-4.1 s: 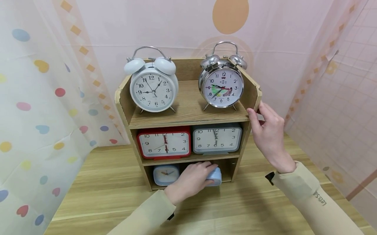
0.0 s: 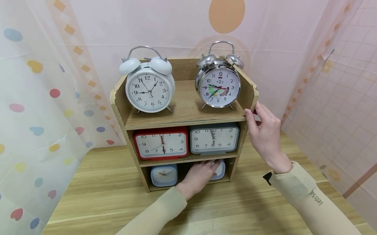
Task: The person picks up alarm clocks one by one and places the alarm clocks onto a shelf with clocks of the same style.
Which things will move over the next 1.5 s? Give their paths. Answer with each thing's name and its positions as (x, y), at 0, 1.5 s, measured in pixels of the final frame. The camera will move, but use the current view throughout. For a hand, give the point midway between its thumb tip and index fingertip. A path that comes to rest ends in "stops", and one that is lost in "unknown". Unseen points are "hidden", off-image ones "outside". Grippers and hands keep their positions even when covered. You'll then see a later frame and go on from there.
left hand: (210, 166) (193, 186)
right hand: (237, 108) (244, 113)

